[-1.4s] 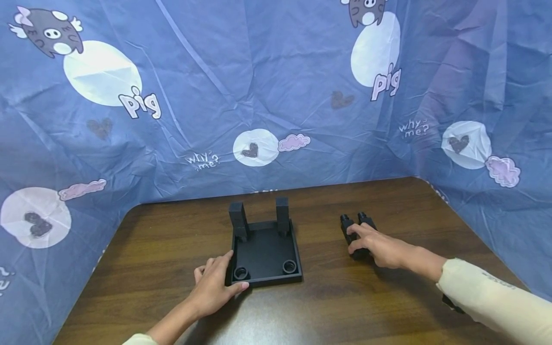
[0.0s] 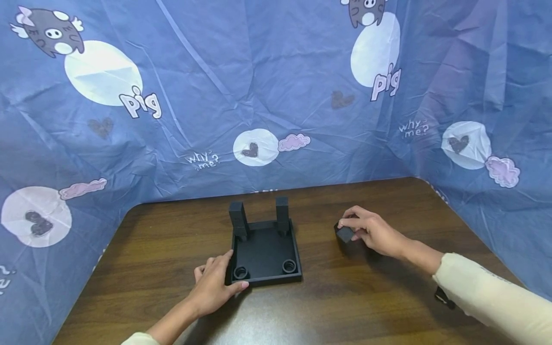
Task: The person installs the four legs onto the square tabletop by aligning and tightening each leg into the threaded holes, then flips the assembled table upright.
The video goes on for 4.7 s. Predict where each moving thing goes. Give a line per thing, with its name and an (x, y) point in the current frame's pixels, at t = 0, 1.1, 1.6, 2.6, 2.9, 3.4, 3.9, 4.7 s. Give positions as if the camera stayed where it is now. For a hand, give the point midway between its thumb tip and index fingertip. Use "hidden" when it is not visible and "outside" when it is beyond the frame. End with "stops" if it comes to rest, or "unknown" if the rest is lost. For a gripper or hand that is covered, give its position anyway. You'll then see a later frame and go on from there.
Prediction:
black square table leg: (345, 233) (331, 224) (321, 222) (292, 244) (291, 246) (288, 251) stops
right hand: (341, 225) (328, 212) (319, 208) (291, 226) (289, 228) (285, 236) stops

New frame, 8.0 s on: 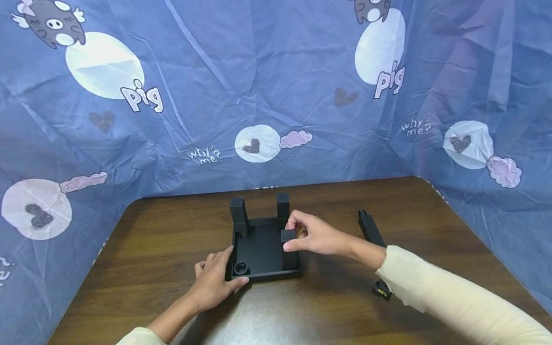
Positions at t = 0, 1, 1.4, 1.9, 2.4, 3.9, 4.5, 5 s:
right hand: (283, 236) (280, 237) (282, 237) (283, 237) (283, 236) (303, 231) (327, 234) (355, 235)

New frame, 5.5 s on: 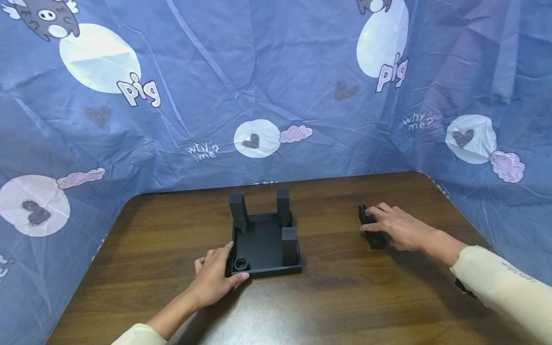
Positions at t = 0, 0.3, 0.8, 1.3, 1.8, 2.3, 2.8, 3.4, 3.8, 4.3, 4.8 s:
black square table leg: (372, 227) (371, 226) (371, 227) (370, 227) (369, 227) (368, 227) (358, 212) (345, 208) (328, 201) (304, 202) (276, 208)
right hand: (367, 231) (368, 232) (367, 233) (366, 232) (365, 233) (362, 232) (353, 210) (342, 202) (324, 194) (301, 194) (274, 202)

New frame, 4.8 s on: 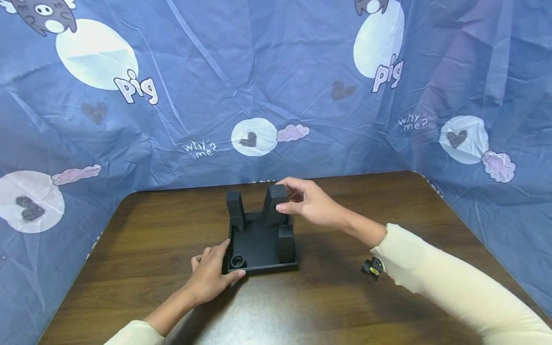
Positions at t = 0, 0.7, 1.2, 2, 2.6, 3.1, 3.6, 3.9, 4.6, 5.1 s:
black square table leg: (273, 205) (242, 231) (235, 242) (234, 246) stops
right hand: (271, 199) (241, 223) (233, 235) (234, 241) (228, 233) (225, 233) (232, 237) (230, 235) (234, 241) (229, 238)

